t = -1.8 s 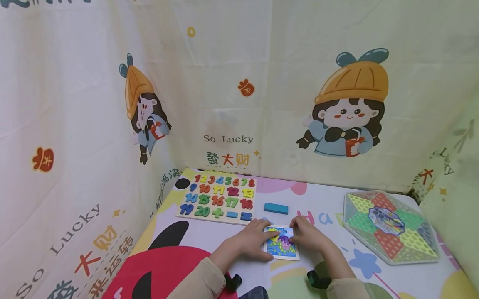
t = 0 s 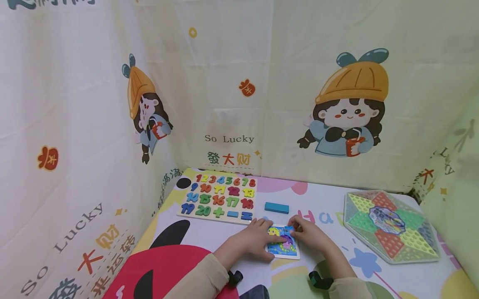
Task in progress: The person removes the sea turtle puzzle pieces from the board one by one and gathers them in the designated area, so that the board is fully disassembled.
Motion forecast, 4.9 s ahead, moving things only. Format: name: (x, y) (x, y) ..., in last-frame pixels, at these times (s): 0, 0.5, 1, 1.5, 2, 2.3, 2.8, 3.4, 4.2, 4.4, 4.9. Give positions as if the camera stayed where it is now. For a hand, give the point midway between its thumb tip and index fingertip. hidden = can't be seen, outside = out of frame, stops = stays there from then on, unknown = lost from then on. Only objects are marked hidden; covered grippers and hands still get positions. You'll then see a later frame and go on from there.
blue corner puzzle piece: (290, 230) (289, 230) (291, 228) (291, 229) (303, 225) (316, 224) (328, 225) stops
right hand: (291, 233) (290, 233) (291, 231) (292, 232) (307, 226) (319, 226) (330, 228) (331, 229) (287, 236) stops

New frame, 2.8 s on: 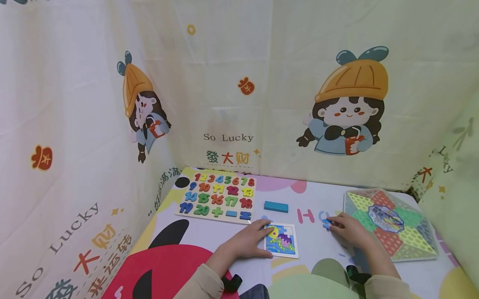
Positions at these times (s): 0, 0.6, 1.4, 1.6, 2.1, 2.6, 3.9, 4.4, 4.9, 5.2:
right hand: (330, 227) (331, 228) (287, 235) (285, 237) (285, 236) (285, 236) (285, 234) stops

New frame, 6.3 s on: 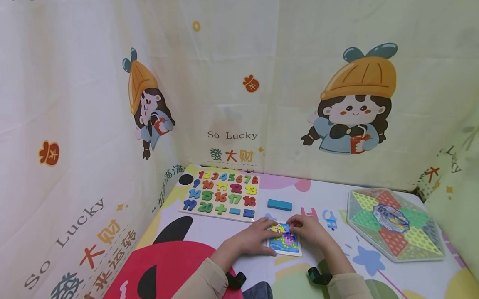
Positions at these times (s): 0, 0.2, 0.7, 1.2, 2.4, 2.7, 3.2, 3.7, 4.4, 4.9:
blue and yellow edge puzzle piece: (284, 228) (287, 226) (314, 215) (320, 221) stops
right hand: (289, 230) (292, 227) (319, 218) (325, 223) (295, 222) (279, 229) stops

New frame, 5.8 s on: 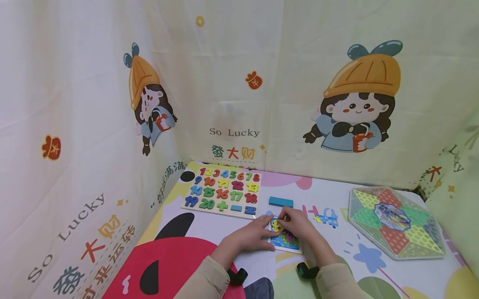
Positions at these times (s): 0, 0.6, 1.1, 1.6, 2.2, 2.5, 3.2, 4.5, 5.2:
yellow turtle face puzzle piece: (277, 225) (277, 224) (281, 220) (305, 212) (310, 218) stops
right hand: (279, 224) (278, 224) (284, 219) (309, 212) (313, 216) (313, 217) (304, 220) (296, 239) (298, 234)

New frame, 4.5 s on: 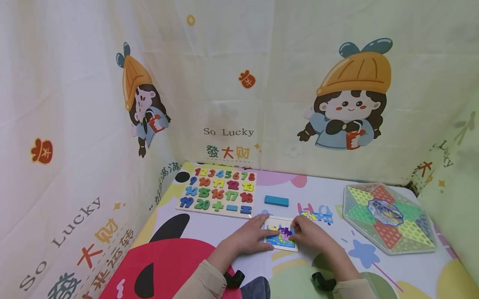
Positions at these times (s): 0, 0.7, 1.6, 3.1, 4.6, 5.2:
purple turtle shell puzzle piece: (288, 232) (287, 232) (288, 232) (302, 227) (331, 229) (330, 229)
right hand: (292, 237) (293, 233) (293, 232) (306, 225) (336, 228) (327, 225)

